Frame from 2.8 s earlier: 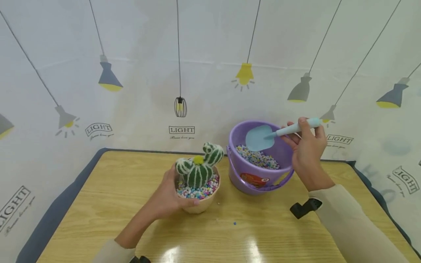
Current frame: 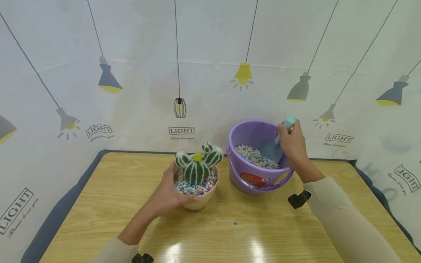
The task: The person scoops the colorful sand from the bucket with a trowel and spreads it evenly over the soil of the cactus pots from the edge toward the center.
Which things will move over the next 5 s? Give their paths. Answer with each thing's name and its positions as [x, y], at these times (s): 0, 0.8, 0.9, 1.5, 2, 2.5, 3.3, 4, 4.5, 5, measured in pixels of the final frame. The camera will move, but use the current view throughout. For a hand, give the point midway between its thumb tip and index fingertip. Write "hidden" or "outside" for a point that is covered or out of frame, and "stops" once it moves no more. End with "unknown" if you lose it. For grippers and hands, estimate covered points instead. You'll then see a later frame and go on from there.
right hand: [279, 125] [278, 126] [277, 127] [274, 127] [274, 127] [276, 127] [279, 126] [284, 124] [289, 123] [293, 121]

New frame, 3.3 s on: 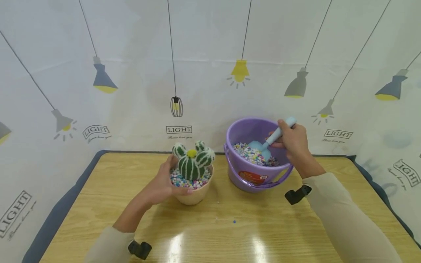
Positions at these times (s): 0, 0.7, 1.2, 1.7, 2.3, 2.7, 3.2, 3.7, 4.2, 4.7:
light blue plastic trowel: [269, 141] [270, 138] [272, 135] [275, 134] [280, 135] [283, 138] [282, 147] [278, 157] [275, 164] [268, 171]
right hand: [276, 124] [281, 121] [287, 120] [290, 118] [299, 118] [303, 122] [303, 130] [299, 140] [297, 147] [288, 154]

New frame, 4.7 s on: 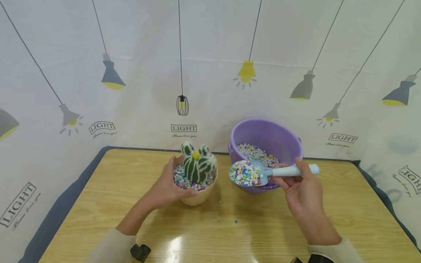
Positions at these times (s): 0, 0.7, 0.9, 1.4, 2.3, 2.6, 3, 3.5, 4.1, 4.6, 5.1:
light blue plastic trowel: [272, 172] [257, 179] [254, 177] [249, 176] [245, 173] [244, 171] [246, 169] [245, 168] [245, 165] [244, 163] [243, 161]
right hand: [292, 157] [276, 163] [273, 162] [267, 160] [258, 155] [258, 153] [257, 151] [257, 149] [258, 146] [255, 145] [254, 142]

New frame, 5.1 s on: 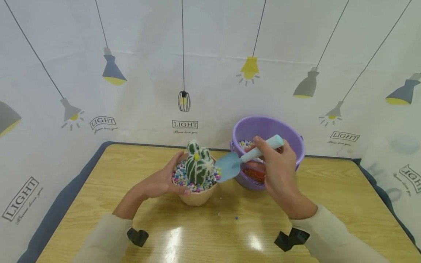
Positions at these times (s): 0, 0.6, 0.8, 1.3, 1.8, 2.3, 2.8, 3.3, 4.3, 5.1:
light blue plastic trowel: [245, 159] [248, 154] [251, 150] [274, 130] [279, 128] [277, 133] [274, 135] [272, 135] [269, 140] [273, 142]
right hand: [257, 140] [259, 133] [264, 129] [293, 109] [290, 110] [281, 115] [276, 117] [275, 119] [272, 120] [277, 121]

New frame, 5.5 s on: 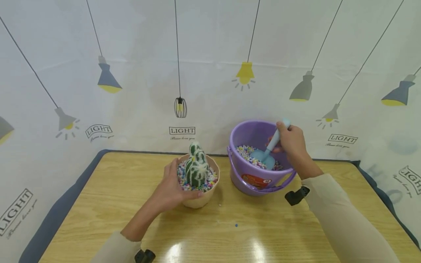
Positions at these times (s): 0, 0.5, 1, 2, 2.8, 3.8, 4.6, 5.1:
light blue plastic trowel: [270, 147] [269, 146] [268, 146] [274, 138] [270, 147] [262, 166] [254, 165] [250, 160]
right hand: [274, 127] [276, 127] [277, 125] [293, 121] [296, 130] [286, 153] [277, 150] [270, 145]

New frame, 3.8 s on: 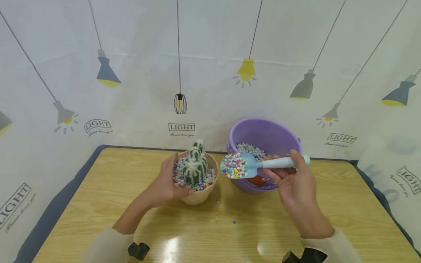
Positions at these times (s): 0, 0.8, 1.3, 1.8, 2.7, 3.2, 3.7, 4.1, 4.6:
light blue plastic trowel: [262, 164] [254, 163] [249, 158] [248, 156] [245, 154] [243, 153] [238, 152] [237, 152] [249, 138]
right hand: [286, 151] [277, 148] [270, 143] [267, 140] [264, 137] [258, 135] [250, 136] [244, 136] [265, 120]

